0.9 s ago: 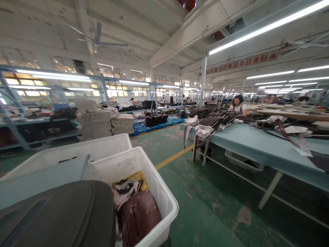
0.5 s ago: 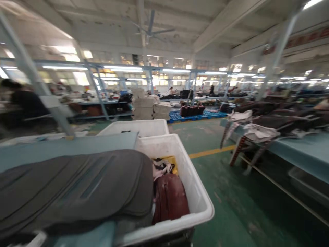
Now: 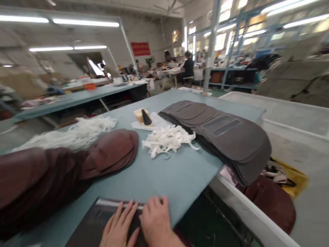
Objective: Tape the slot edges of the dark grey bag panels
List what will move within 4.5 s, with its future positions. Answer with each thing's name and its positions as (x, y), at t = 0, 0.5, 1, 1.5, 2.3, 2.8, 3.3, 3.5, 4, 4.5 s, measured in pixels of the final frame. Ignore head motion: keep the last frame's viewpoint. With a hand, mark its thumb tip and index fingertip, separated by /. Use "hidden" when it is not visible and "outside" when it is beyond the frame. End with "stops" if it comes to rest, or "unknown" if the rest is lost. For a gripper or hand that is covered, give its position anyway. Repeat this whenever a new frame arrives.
slotted bag panel, dark grey with brown face: (111, 230) (97, 231) outside outside stops
white tape strip: hidden outside outside outside outside (75, 223) (98, 223) (105, 217) (111, 225) (116, 245)
right hand: (139, 219)/(144, 214) (121, 237)/(122, 218) outside/(110, 240) outside outside (66, 235)/(61, 242) (100, 232)/(104, 240) (100, 235)/(105, 240) (107, 242)/outside outside

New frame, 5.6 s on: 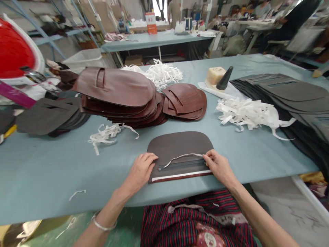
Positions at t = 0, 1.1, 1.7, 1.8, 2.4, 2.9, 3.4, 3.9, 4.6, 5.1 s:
slotted bag panel, dark grey with brown face: (180, 156) (188, 172) (186, 180) stops
white tape strip: (184, 155) (194, 160) (188, 171) (187, 166) (186, 163) (184, 162) (185, 162) (185, 162) (185, 162) (180, 162)
left hand: (154, 165)/(160, 160) (183, 172)/(182, 157) (167, 169)/(166, 175) (165, 164)/(165, 169) (160, 160)/(159, 165) (163, 160)/(160, 165) (162, 160)/(160, 165) (160, 161)/(160, 165) (160, 173)/(169, 163) (177, 173)/(180, 160)
right hand: (205, 156)/(207, 160) (193, 176)/(192, 183) (211, 173)/(211, 179) (211, 167)/(212, 173) (211, 163)/(211, 168) (214, 165)/(212, 167) (213, 163)/(212, 167) (212, 164)/(211, 167) (214, 165)/(213, 167) (199, 166)/(193, 159)

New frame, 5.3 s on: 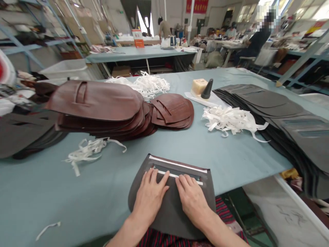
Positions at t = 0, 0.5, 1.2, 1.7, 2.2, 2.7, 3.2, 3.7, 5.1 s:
slotted bag panel, dark grey with brown face: (173, 196) (170, 196) (166, 187) (165, 188) (165, 188) (164, 188) (166, 189) (160, 193) (162, 192)
white tape strip: (175, 176) (173, 175) (170, 170) (169, 170) (171, 172) (169, 171) (170, 172) (166, 174) (167, 176)
left hand: (165, 184)/(169, 171) (143, 167)/(139, 157) (146, 168)/(145, 163) (147, 169)/(151, 162) (147, 170)/(152, 163) (148, 171)/(153, 164) (164, 179)/(167, 168) (160, 181)/(167, 176) (157, 175)/(157, 164)
right hand: (182, 188)/(175, 179) (173, 176)/(172, 171) (154, 162)/(152, 163) (163, 172)/(160, 172) (153, 167)/(150, 166) (182, 183)/(178, 178) (190, 186)/(186, 184) (181, 177)/(175, 172) (198, 192)/(189, 190)

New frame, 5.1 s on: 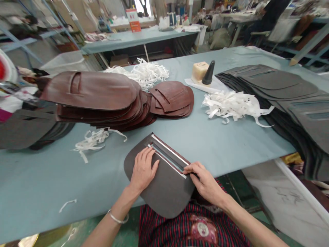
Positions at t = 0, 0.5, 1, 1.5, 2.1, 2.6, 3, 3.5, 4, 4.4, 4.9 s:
slotted bag panel, dark grey with brown face: (162, 175) (161, 173) (156, 170) (159, 164) (159, 155) stops
white tape strip: (167, 162) (168, 163) (161, 171) (158, 167) (158, 162) (158, 162) (158, 162) (158, 162) (158, 162) (156, 162) (152, 160)
white tape strip: (117, 132) (117, 132) (117, 132) (122, 131) (167, 161) (166, 163) (164, 171) (164, 169) (162, 170) (162, 170) (158, 165)
left hand: (156, 161)/(156, 151) (173, 191)/(179, 173) (147, 170)/(157, 159) (130, 136)/(134, 139) (151, 167)/(153, 174) (145, 162)/(145, 167) (138, 175)/(139, 179) (138, 173)/(138, 179) (140, 172)/(138, 178) (147, 183)/(150, 172) (141, 176)/(142, 168)
right hand: (194, 175)/(186, 173) (187, 188)/(179, 183) (176, 181)/(170, 172) (150, 147)/(148, 149) (173, 150)/(176, 153) (179, 162)/(180, 165) (178, 166)/(180, 172) (180, 165)/(182, 170) (182, 165)/(183, 169) (178, 169)/(172, 168) (170, 163)/(169, 166)

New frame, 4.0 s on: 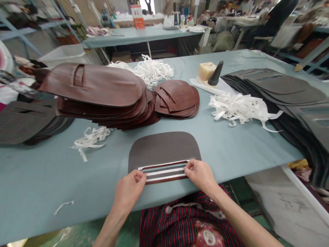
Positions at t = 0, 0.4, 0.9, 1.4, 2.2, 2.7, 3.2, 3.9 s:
white tape strip: (163, 165) (163, 165) (158, 162) (157, 161) (164, 163) (163, 163) (161, 164) (158, 165)
left hand: (144, 174)/(142, 180) (152, 186)/(155, 174) (145, 178)/(147, 170) (145, 178)/(146, 171) (144, 178)/(143, 171) (138, 178)/(140, 163) (136, 176)/(139, 165) (138, 176)/(142, 167)
right hand: (189, 168)/(189, 172) (185, 172)/(178, 170) (176, 165)/(175, 169) (177, 164)/(176, 168) (151, 167)/(149, 168) (147, 171)/(142, 168) (150, 173)/(146, 169) (183, 185)/(176, 177)

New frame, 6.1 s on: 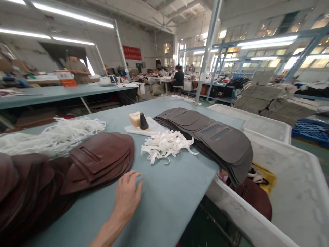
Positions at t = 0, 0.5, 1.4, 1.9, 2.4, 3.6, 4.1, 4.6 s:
dark grey slotted bag panel: (224, 140) (224, 140) (191, 200) (153, 244) outside outside outside (125, 230)
dark grey slotted bag panel: hidden hidden (195, 156) (222, 165) hidden (210, 133) stops
left hand: (140, 181)/(141, 173) (205, 174)/(210, 171) (166, 182)/(165, 177) unknown

